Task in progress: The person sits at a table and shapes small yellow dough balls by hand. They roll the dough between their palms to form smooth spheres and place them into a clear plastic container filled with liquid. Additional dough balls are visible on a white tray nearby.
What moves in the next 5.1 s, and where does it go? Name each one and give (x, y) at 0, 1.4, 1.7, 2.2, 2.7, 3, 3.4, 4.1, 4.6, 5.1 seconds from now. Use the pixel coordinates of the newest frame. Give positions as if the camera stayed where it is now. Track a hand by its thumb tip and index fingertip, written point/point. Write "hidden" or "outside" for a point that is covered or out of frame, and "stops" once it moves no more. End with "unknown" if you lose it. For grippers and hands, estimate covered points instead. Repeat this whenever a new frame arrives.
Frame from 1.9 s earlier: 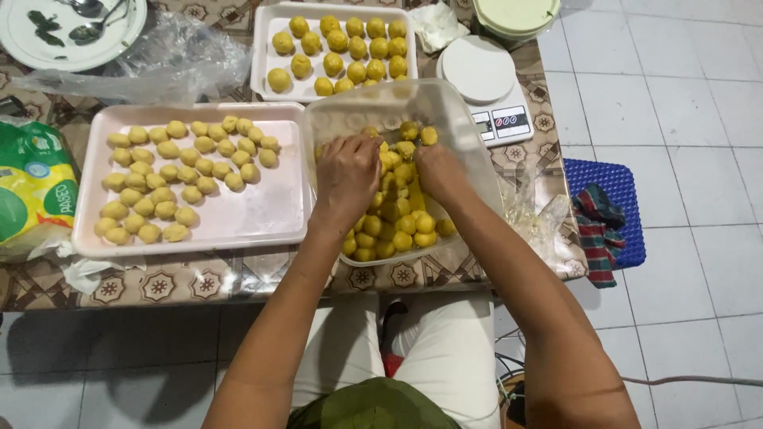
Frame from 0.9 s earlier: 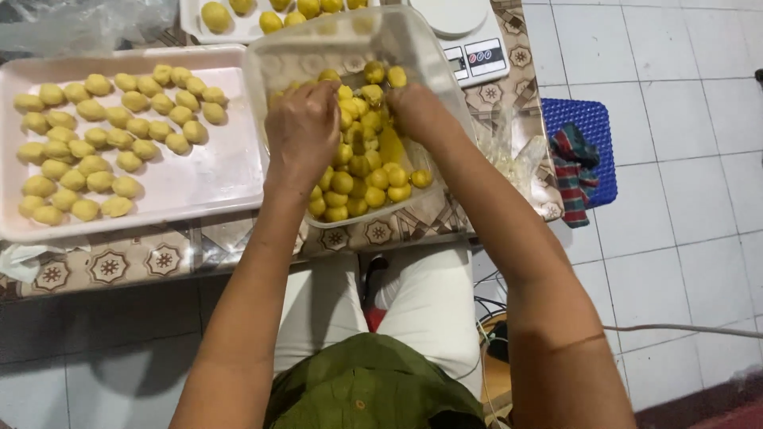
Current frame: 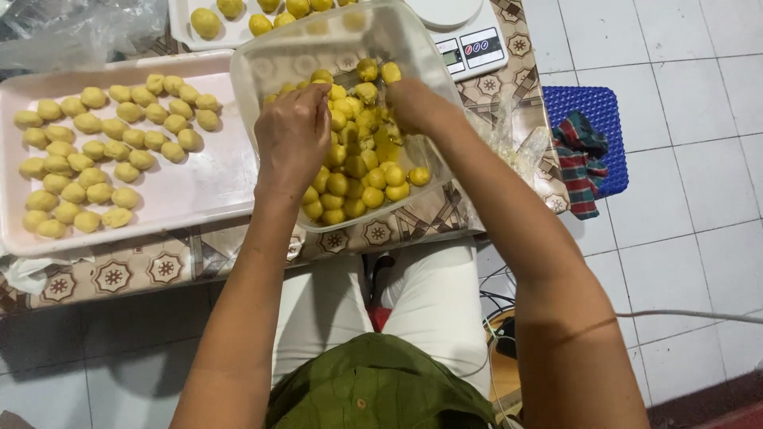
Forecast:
left hand: (319, 105)/(328, 88) (326, 109)/(334, 92) (327, 112)/(335, 94) (328, 108)/(338, 102) (328, 109)/(338, 100) (333, 114)/(341, 104) (331, 114)/(338, 107) (331, 116)/(338, 112) stops
right hand: (395, 119)/(398, 124) (403, 111)/(390, 101) (394, 107)/(391, 119) (398, 134)/(397, 122) (395, 119)/(397, 116) (386, 134)/(386, 124) (391, 129)/(389, 117) (390, 133)/(393, 133) (386, 119)/(390, 121) (388, 118)/(393, 124)

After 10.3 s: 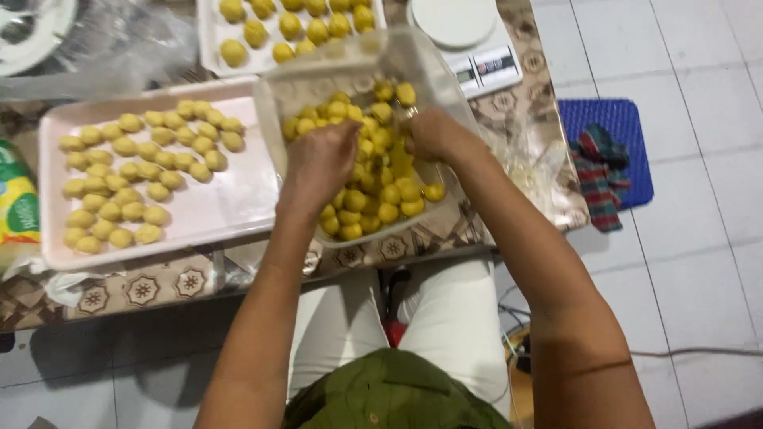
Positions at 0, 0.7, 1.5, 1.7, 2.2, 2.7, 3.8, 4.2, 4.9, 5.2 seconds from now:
right hand: (406, 147)/(408, 142) (407, 129)/(403, 128) (409, 134)/(407, 130) (411, 130)/(408, 132) (405, 130)/(405, 133) (407, 131)/(408, 134) (400, 150)/(396, 131) (403, 129)/(404, 131) (405, 130)/(406, 135) (405, 134)/(406, 138)

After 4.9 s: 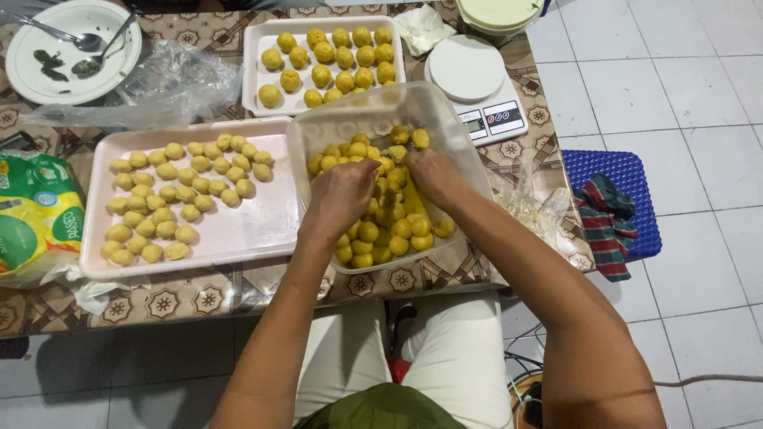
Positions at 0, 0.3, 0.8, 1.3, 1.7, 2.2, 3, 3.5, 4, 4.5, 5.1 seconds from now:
left hand: (367, 176)/(376, 173) (366, 175)/(377, 172) (372, 173)/(376, 166) (366, 174)/(368, 165) (377, 175)/(382, 170) (389, 184)/(391, 173) (390, 157)/(422, 164) (365, 151)/(420, 149) (352, 222)/(356, 152) (311, 155)/(369, 133) (368, 166)/(425, 161)
right hand: (418, 169)/(420, 174) (418, 173)/(419, 176) (414, 162)/(414, 155) (369, 191)/(353, 158) (375, 202)/(368, 173) (400, 193)/(381, 180) (389, 167)/(403, 114) (379, 168)/(388, 116) (380, 200)/(386, 139) (346, 243)/(350, 177) (410, 150)/(427, 105)

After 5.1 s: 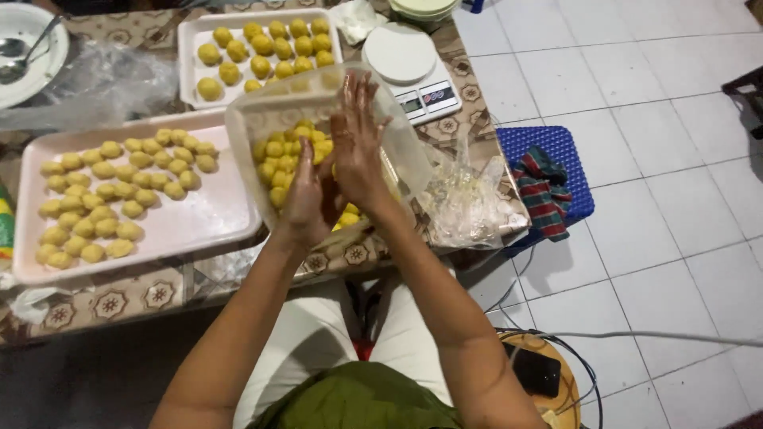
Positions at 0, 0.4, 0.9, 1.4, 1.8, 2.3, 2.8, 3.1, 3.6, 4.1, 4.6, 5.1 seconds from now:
left hand: (305, 138)/(361, 133) (300, 122)/(358, 131) (279, 129)/(323, 104) (229, 128)/(282, 101) (216, 127)/(264, 106) (231, 117)/(296, 105) (273, 135)/(323, 126) (265, 145)/(314, 155) (273, 134)/(334, 138) (247, 141)/(306, 128) (235, 146)/(271, 118) (216, 149)/(272, 118)
right hand: (341, 117)/(354, 77) (327, 114)/(342, 70) (302, 118)/(315, 71) (261, 186)/(264, 126) (255, 197)/(253, 144) (274, 162)/(290, 112) (285, 147)/(282, 93) (311, 125)/(306, 73) (286, 126)/(298, 69) (250, 165)/(248, 114) (273, 173)/(250, 124) (267, 196)/(251, 146)

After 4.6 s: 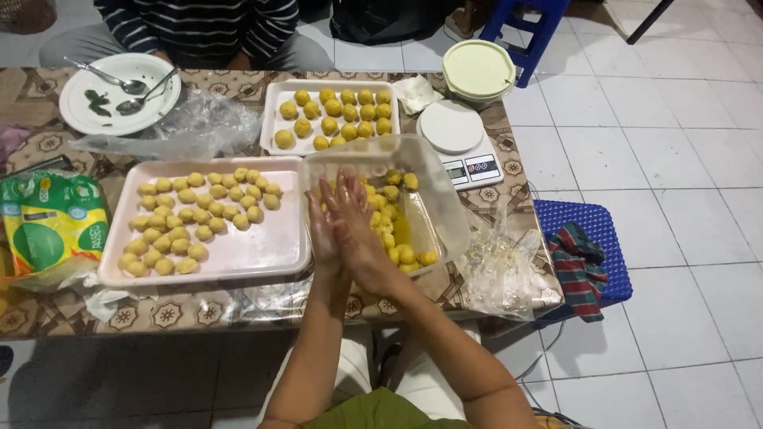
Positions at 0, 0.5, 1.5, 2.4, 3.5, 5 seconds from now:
left hand: (305, 193)/(338, 174) (291, 195)/(339, 174) (338, 189)/(378, 187) (305, 179)/(337, 168) (343, 203)/(371, 206) (354, 226)/(357, 210)
right hand: (339, 224)/(323, 179) (328, 242)/(320, 197) (355, 186)/(361, 146) (343, 230)/(333, 213) (367, 230)/(346, 214) (361, 225)/(340, 209)

